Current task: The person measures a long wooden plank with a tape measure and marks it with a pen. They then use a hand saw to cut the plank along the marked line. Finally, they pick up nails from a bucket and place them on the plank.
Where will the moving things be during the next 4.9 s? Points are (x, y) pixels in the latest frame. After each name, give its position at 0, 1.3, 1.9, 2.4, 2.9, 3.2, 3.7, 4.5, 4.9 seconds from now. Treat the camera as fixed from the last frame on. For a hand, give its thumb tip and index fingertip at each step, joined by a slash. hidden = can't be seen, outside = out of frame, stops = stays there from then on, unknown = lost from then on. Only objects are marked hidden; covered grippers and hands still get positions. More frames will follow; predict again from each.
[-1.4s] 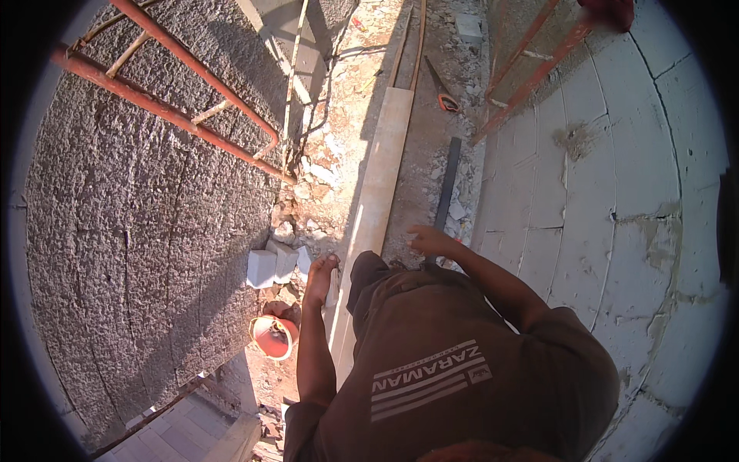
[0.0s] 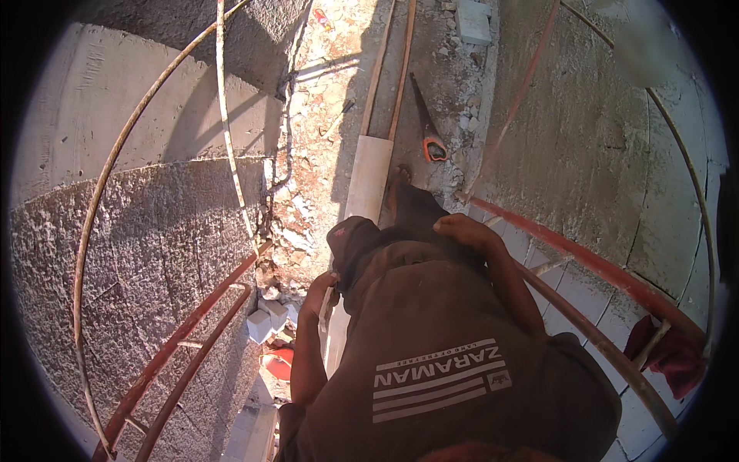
small white board piece: (326, 303) (368, 80) (421, 136) (398, 210) (376, 209) (315, 172) (235, 134) (227, 134) (232, 128)
claw hammer with yellow handle: (337, 120) (337, 120) (337, 120) (337, 120) (337, 120) (337, 120) (335, 124) (418, 54) (420, 52)
long pale plank with two wooden battens: (367, 185) (367, 185) (367, 185) (367, 185) (367, 185) (367, 185) (367, 185) (367, 185) (366, 228)
bunch of nails: hidden hidden hidden hidden (339, 208) (279, 172) (202, 133) (191, 133) (198, 129)
left hand: (333, 272)/(337, 280) (325, 70)/(336, 69) (378, 141)/(384, 137) (362, 208)/(368, 207) (337, 204)/(344, 204) (278, 168)/(283, 167) (206, 128)/(207, 133) (198, 129)/(196, 130) (204, 126)/(202, 121)
right hand: (435, 228)/(435, 237) (477, 32)/(477, 44) (470, 27)/(473, 38) (452, 84)/(454, 92) (417, 99)/(421, 104) (370, 89)/(371, 92) (352, 116)/(346, 112) (404, 58)/(415, 60) (370, 87)/(381, 84)

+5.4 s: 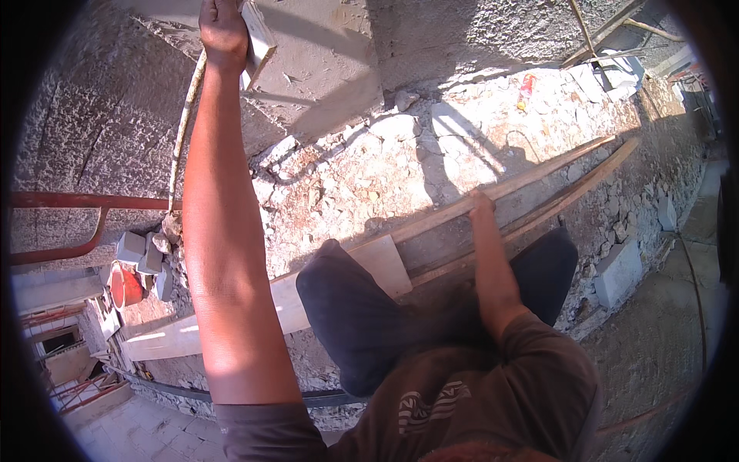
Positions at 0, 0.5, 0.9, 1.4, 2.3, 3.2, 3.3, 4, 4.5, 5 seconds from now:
small white board piece: (259, 42) (262, 45) (388, 166) (409, 198) (396, 209) (394, 211) (394, 211) (393, 215) (391, 209) (391, 209)
long pale plank with two wooden battens: (291, 303) (312, 241) (292, 262) stops
bunch of nails: hidden hidden hidden (322, 222) (316, 216) (315, 214) (315, 214) (355, 215) (411, 242) (426, 241)
left hand: outside outside (333, 150)/(343, 148) (323, 222)/(327, 215) (316, 217)/(322, 212) (315, 215)/(320, 213) (315, 214)/(321, 211) (360, 214)/(366, 220) (416, 243)/(421, 242) (440, 242)/(437, 234)
right hand: (472, 189)/(475, 192) (437, 122)/(435, 114) (399, 197)/(403, 166) (413, 195)/(412, 186) (399, 204)/(396, 199) (398, 206)/(394, 201) (399, 206)/(397, 202) (390, 201)/(388, 194) (446, 228)/(442, 230) (458, 241)/(453, 238)

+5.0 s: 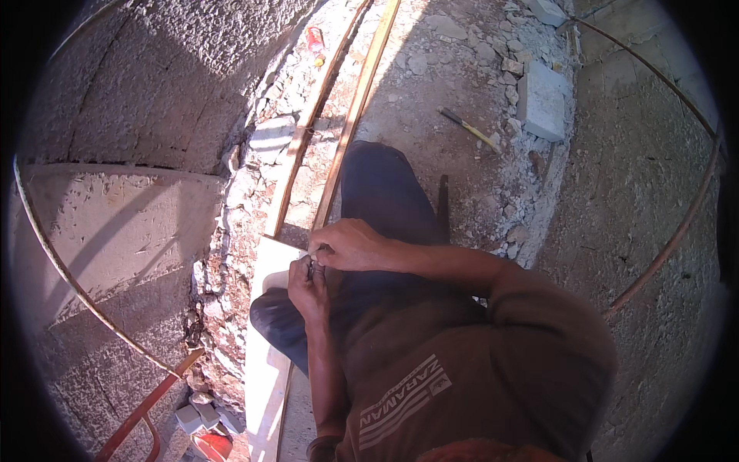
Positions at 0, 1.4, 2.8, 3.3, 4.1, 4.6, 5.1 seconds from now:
claw hammer with yellow handle: (472, 131) (471, 95) (318, 234) (287, 229) (293, 243) (295, 233) (292, 231)
bunch of nails: (309, 269) (271, 249) (266, 245) (267, 245) (267, 242) stops
left hand: (320, 260)/(313, 256) (272, 244)/(271, 245) (271, 245)/(267, 246) (272, 245)/(268, 246) stops
right hand: (322, 254)/(320, 253) (475, 110)/(482, 95) (326, 244)/(321, 234) (300, 240)/(286, 218) (306, 245)/(289, 232) (306, 239)/(308, 229) (304, 239)/(305, 229)

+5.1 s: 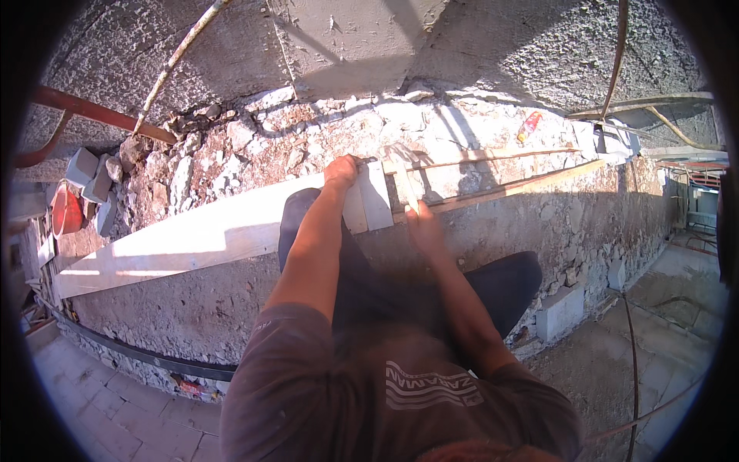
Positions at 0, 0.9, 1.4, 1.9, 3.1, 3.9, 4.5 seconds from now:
claw hammer with yellow handle: (410, 193) (392, 201) (396, 195) (391, 197) (417, 199) (408, 205) (388, 196)
bunch of nails: (359, 163) (297, 153) (287, 203) (330, 208) (366, 209) (351, 166) (353, 172)
left hand: (356, 168)/(353, 166) (303, 147)/(307, 145) (276, 196)/(290, 186) (320, 199)/(330, 192) (378, 207)/(378, 206) (356, 164)/(352, 162) (361, 169)/(358, 167)
right hand: (409, 209)/(413, 204) (392, 212)/(399, 210) (395, 204)/(402, 205) (390, 210)/(397, 209) (398, 215)/(399, 213) (397, 222)/(399, 219) (391, 206)/(400, 209)

